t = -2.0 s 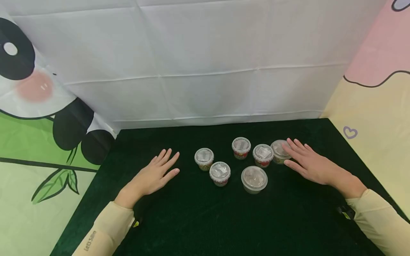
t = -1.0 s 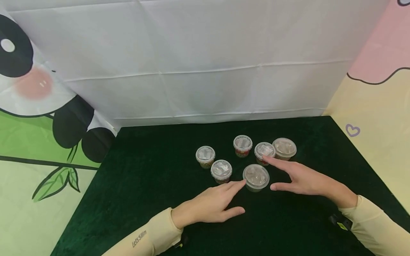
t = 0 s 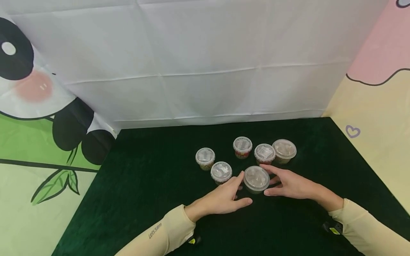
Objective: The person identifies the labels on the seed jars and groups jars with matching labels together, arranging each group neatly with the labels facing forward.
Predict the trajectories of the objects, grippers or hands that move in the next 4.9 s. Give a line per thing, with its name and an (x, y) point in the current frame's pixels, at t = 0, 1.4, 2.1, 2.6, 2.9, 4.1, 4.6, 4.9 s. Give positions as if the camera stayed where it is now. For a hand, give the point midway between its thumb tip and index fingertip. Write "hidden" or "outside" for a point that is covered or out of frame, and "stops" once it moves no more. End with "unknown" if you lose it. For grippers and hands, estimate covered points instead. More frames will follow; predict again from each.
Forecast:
wide seed jar with yellow label: (256, 180) (254, 178) (242, 167) (237, 158) (237, 157) (222, 146) (221, 147) (218, 149)
left hand: (242, 183) (241, 181) (230, 168) (225, 160) (224, 157) (208, 144) (208, 145) (205, 147)
right hand: (256, 177) (252, 175) (241, 161) (236, 152) (235, 150) (224, 141) (223, 142) (220, 144)

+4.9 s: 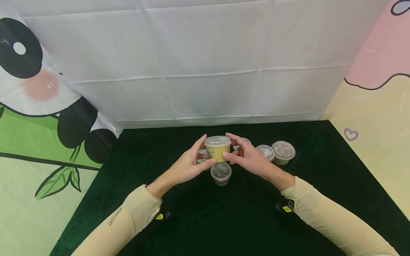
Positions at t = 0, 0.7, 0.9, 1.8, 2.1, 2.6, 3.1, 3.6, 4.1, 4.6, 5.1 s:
wide seed jar with yellow label: (218, 149) (217, 149) (215, 149) (216, 148) (214, 148) (214, 150) (212, 149) (209, 149) (203, 151) (188, 155) (175, 163)
left hand: (206, 147) (204, 148) (203, 147) (201, 144) (200, 145) (200, 146) (198, 144) (194, 143) (188, 145) (175, 150) (162, 160)
right hand: (220, 144) (218, 145) (218, 144) (217, 145) (216, 144) (215, 145) (215, 145) (212, 144) (207, 144) (194, 149) (179, 158)

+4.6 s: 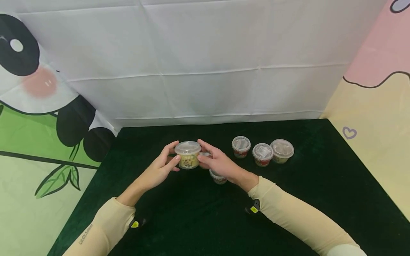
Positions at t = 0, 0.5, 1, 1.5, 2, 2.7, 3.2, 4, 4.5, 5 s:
wide seed jar with yellow label: (188, 154) (174, 162) (167, 163) (162, 164) stops
left hand: (174, 149) (162, 159) (157, 160) (155, 162) (154, 163) (155, 163) (159, 163) (201, 167) (208, 172) (207, 169)
right hand: (193, 148) (178, 157) (170, 160) (166, 161) (165, 163) unknown

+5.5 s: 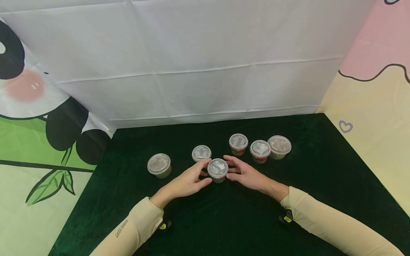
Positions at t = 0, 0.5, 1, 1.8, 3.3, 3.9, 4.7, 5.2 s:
small seed jar with red label: (218, 170) (218, 170) (218, 170) (218, 171) (213, 157) (211, 155) (209, 155) (206, 152)
left hand: (206, 168) (206, 169) (206, 169) (206, 171) (202, 154) (201, 153) (197, 153) (195, 150)
right hand: (220, 165) (219, 166) (218, 166) (217, 167) (215, 149) (213, 149) (210, 148) (208, 145)

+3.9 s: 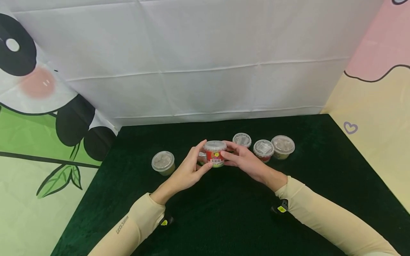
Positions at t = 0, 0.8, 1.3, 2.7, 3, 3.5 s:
small seed jar with red label: (215, 154) (212, 153) (209, 151) (199, 139) (195, 136) (187, 133)
left hand: (204, 152) (201, 151) (198, 148) (185, 135) (183, 131) (176, 129)
right hand: (216, 147) (213, 146) (211, 144) (200, 131) (197, 127) (187, 125)

